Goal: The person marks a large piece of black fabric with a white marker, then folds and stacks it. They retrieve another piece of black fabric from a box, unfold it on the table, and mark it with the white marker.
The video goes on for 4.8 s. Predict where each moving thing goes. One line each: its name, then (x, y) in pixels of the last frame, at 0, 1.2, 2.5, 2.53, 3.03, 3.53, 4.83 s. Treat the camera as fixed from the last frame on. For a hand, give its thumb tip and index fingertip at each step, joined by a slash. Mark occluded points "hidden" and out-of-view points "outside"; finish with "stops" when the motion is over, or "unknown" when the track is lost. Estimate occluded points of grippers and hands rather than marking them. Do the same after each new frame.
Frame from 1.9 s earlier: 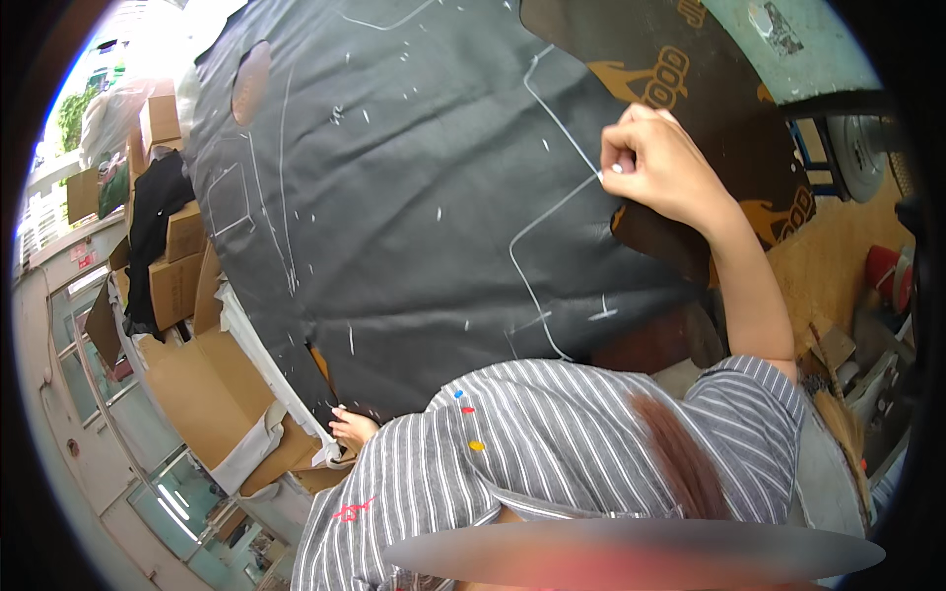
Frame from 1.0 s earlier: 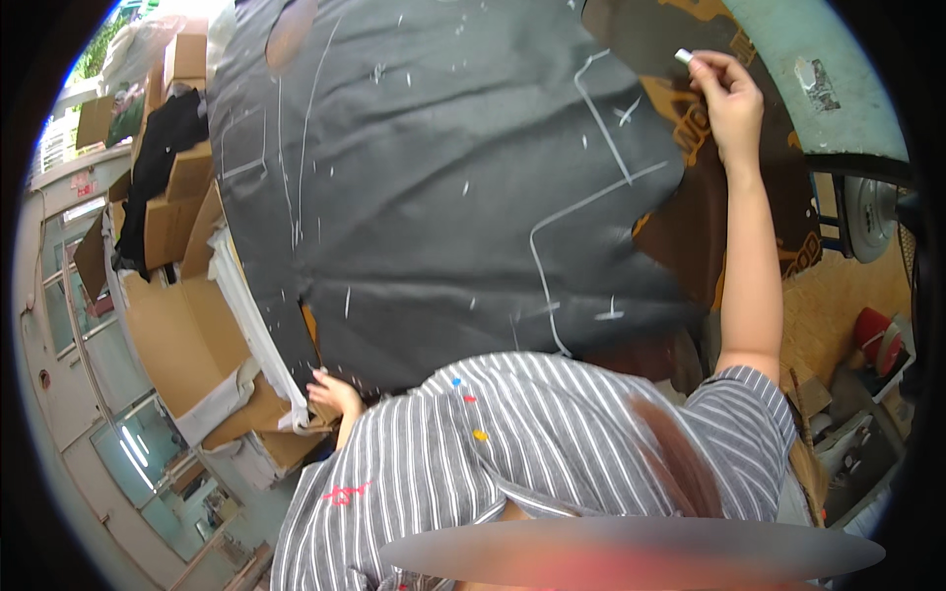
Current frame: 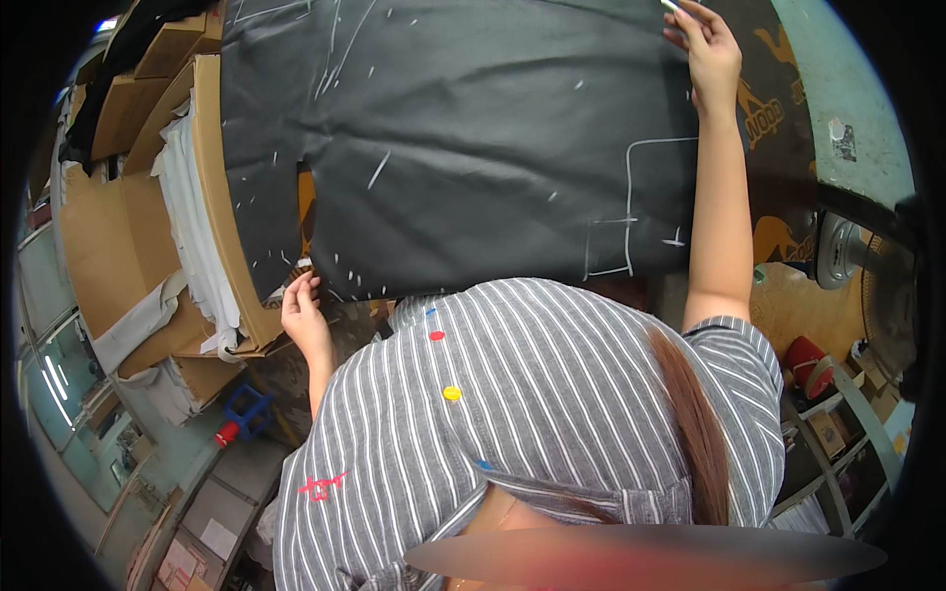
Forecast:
black leather sheet with white markings: (458, 118) (389, 139) (381, 143) (381, 139) (386, 128) (407, 123) (473, 106)
white marker: (673, 7) (536, 118) (400, 182) (409, 177) (562, 107) (462, 73) (756, 222)
left hand: (300, 281)/(308, 272) (316, 236)/(342, 231) (314, 223)/(350, 223) (312, 222)/(350, 221) (296, 164)/(364, 149) (368, 129)/(397, 130) (314, 150)/(378, 146)
right hand: (684, 10)/(675, 3) (544, 122)/(546, 119) (402, 183)/(409, 177) (410, 176)/(417, 171) (571, 105)/(578, 104) (472, 79)/(476, 69) (755, 231)/(747, 223)

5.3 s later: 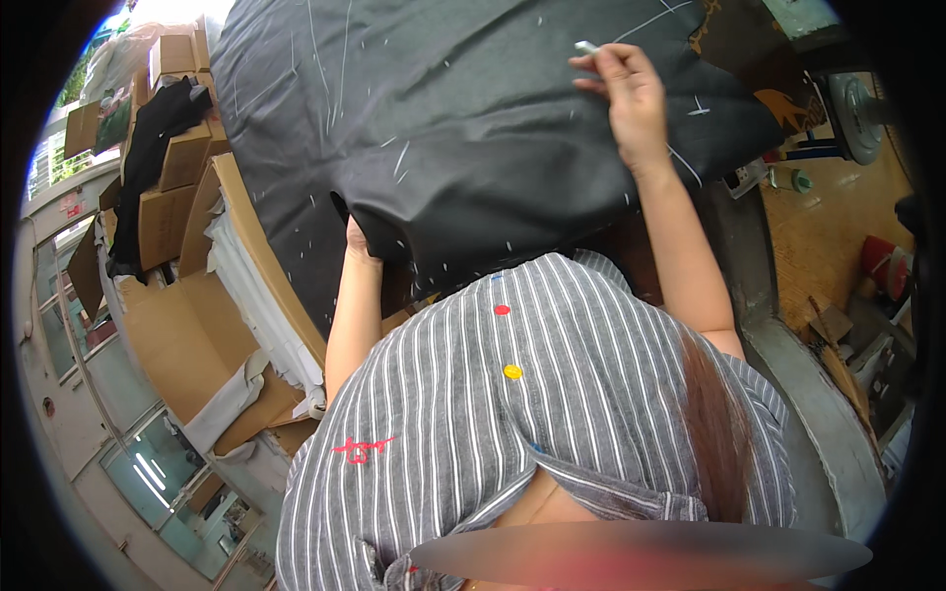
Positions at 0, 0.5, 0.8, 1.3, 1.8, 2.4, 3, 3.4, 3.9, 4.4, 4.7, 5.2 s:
black leather sheet with white markings: (451, 103) (457, 104) (452, 99) (455, 95) (459, 95) (438, 74) (402, 26) (406, 30) (414, 12) (454, 57) (417, 76) (399, 129)
white marker: (587, 47) (572, 70) (567, 68) (667, 8) (515, 18) (575, 3) (696, 23) outside (813, 83) hidden hidden hidden
left hand: (356, 165)/(378, 151) (416, 103)/(442, 82) (409, 114)/(434, 92) (337, 224)/(382, 213) (402, 238)/(403, 231) (399, 225)/(407, 223) (410, 210)/(409, 210) (437, 198)/(430, 196) (287, 282)/(286, 288) (337, 314)/(362, 301) (331, 334)/(339, 321) (312, 343)/(313, 333)
right hand: (614, 51)/(599, 52) (589, 68)/(573, 76) (585, 66)/(570, 75) (674, 14)/(669, 14) (512, 18)/(515, 14) (581, 7)/(579, 2) (699, 20)/(708, 36) outside/(714, 10) (814, 85)/(818, 82) (792, 177)/(783, 172) (791, 157)/(774, 148) (780, 109)/(770, 118)

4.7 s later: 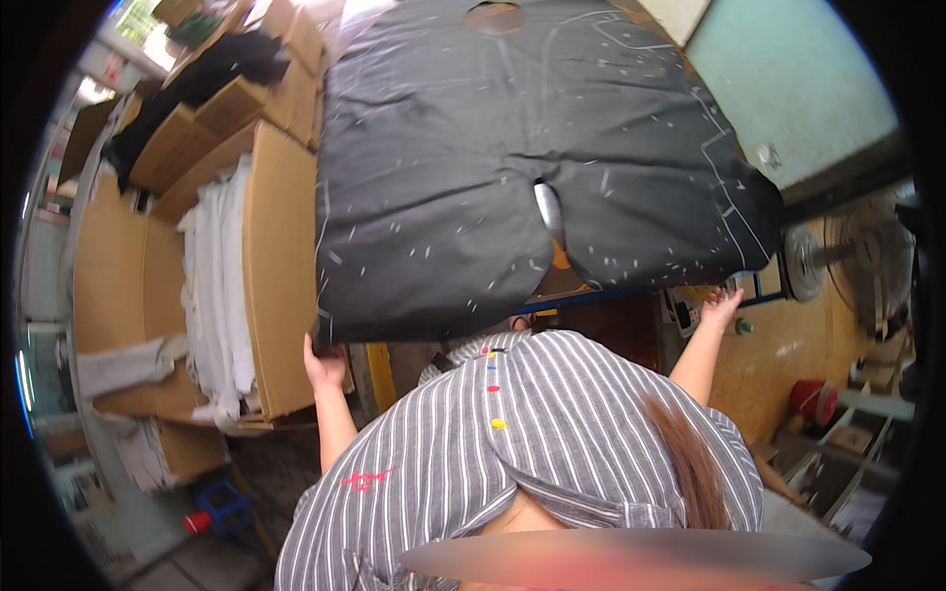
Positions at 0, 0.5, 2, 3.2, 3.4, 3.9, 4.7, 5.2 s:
black leather sheet with white markings: (517, 148) (489, 176) (480, 213) (528, 204) (518, 203) (531, 155) (534, 205) (523, 189)
left hand: (307, 330)/(319, 324) (300, 320)/(305, 312) (288, 316)/(291, 313) (199, 325)/(207, 305) (200, 202)/(217, 182) (324, 213)/(334, 223) (200, 259)/(208, 249) (355, 283)/(375, 293)
right hand: (746, 290)/(733, 288) (744, 256)/(735, 266) (741, 265)/(739, 262) (756, 348)/(755, 342) (810, 251)/(804, 245) (730, 186)/(749, 185) (800, 233)/(808, 238) (739, 222)/(755, 233)

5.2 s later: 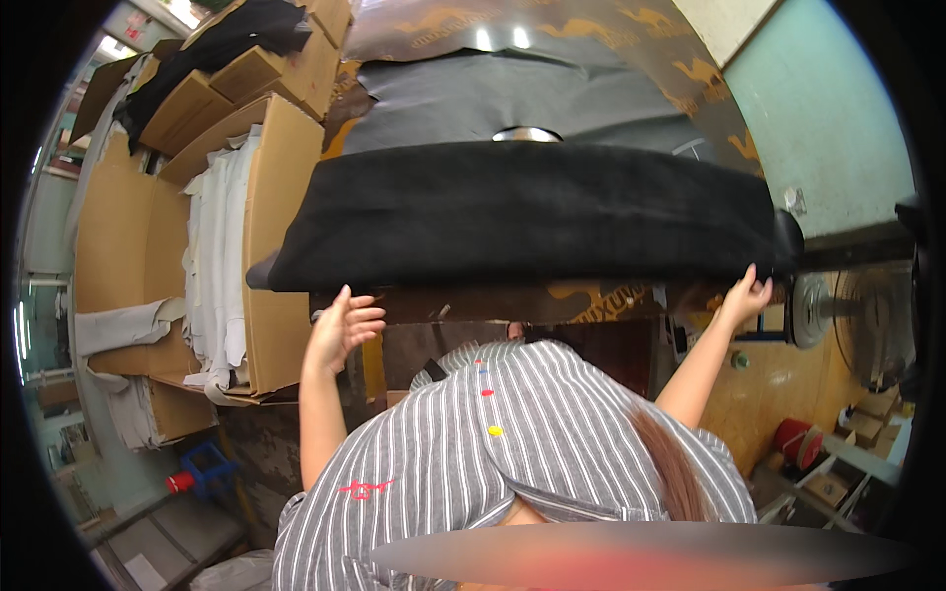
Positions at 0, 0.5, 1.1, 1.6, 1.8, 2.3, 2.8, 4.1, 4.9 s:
black leather sheet with white markings: (525, 199) (492, 117) (427, 105) (356, 222) (334, 218) (354, 110) (382, 50) outside outside
left hand: (340, 283)/(362, 292) (320, 113)/(330, 105) (405, 134)/(407, 130) (272, 284)/(286, 268) (254, 284)/(268, 269) (258, 161)/(273, 152) (295, 75)/(309, 71) (243, 24)/(239, 25) (251, 7)/(244, 22)
right hand: (749, 259)/(764, 271) (761, 124)/(763, 135) (644, 160)/(655, 163) (599, 192)/(616, 219) (558, 186)/(579, 197) (543, 118)/(573, 125) (553, 60)/(573, 64) (244, 6)/(241, 5) (231, 16)/(225, 19)

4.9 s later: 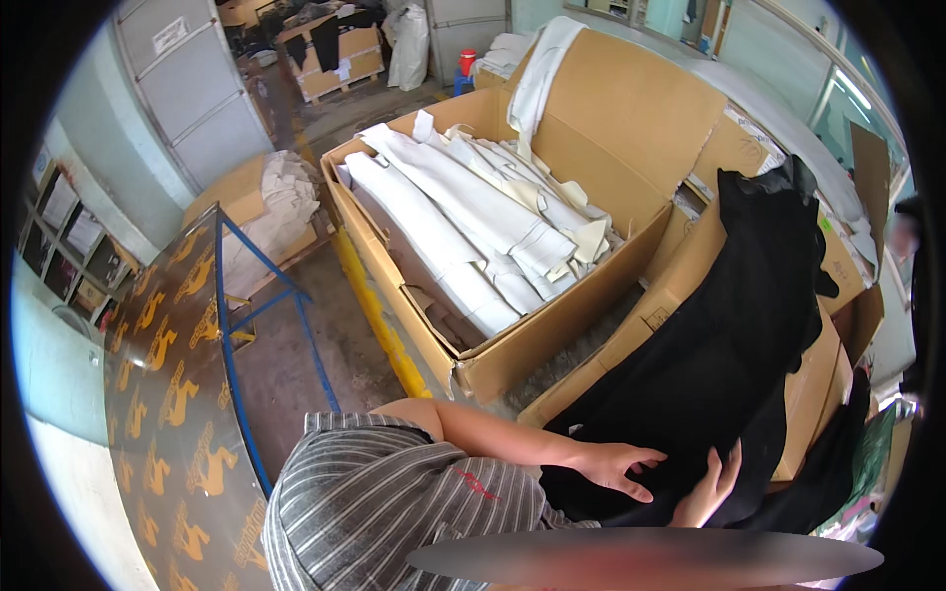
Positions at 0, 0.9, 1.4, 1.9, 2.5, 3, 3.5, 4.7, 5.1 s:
left hand: (645, 497)/(661, 461) (603, 417)/(615, 401) (631, 544)/(653, 533) (336, 301)/(342, 288) (276, 257)/(279, 255) (268, 203)/(271, 205) (286, 128)/(289, 130) (285, 79)/(288, 82) (275, 77)/(278, 80)
right hand: (713, 454)/(733, 437) (705, 489)/(722, 480) (762, 475)/(776, 462) (460, 291)/(459, 289) (348, 175)/(351, 177) (333, 136)/(335, 135) (397, 152)/(401, 153) (334, 74)/(339, 76) (312, 46)/(318, 48)

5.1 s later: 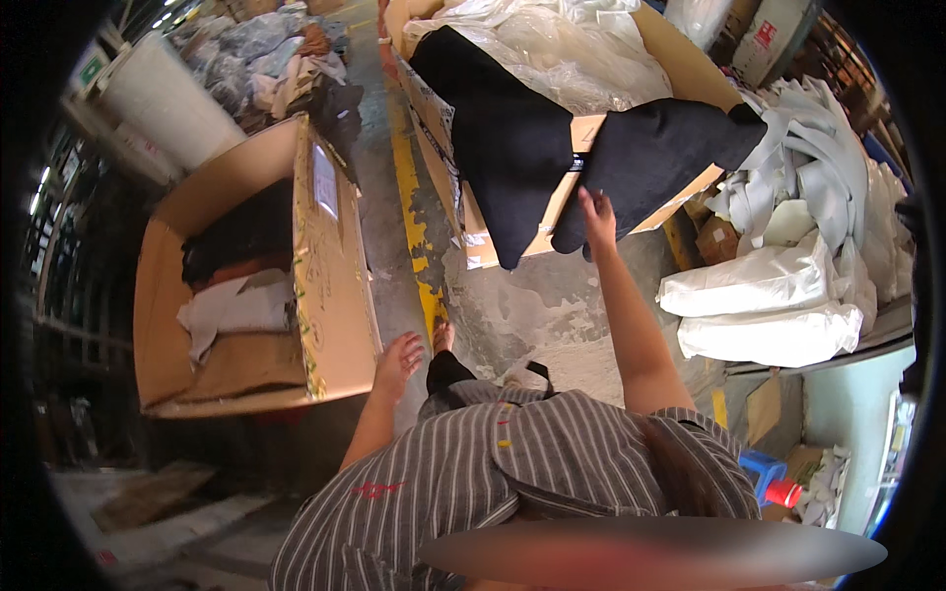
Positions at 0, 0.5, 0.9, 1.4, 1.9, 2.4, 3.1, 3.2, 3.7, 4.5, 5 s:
folded black leather sheet: (503, 140) (497, 113) (593, 226) (640, 587) outside outside hidden hidden outside outside hidden
left hand: (404, 336)/(415, 332) (433, 189)/(455, 202) (482, 152)/(537, 182) (712, 422)/(708, 432) outside outside outside outside outside unknown
right hand: (580, 194)/(588, 194) (576, 162)/(590, 156) (746, 492)/(782, 483) outside outside outside unknown

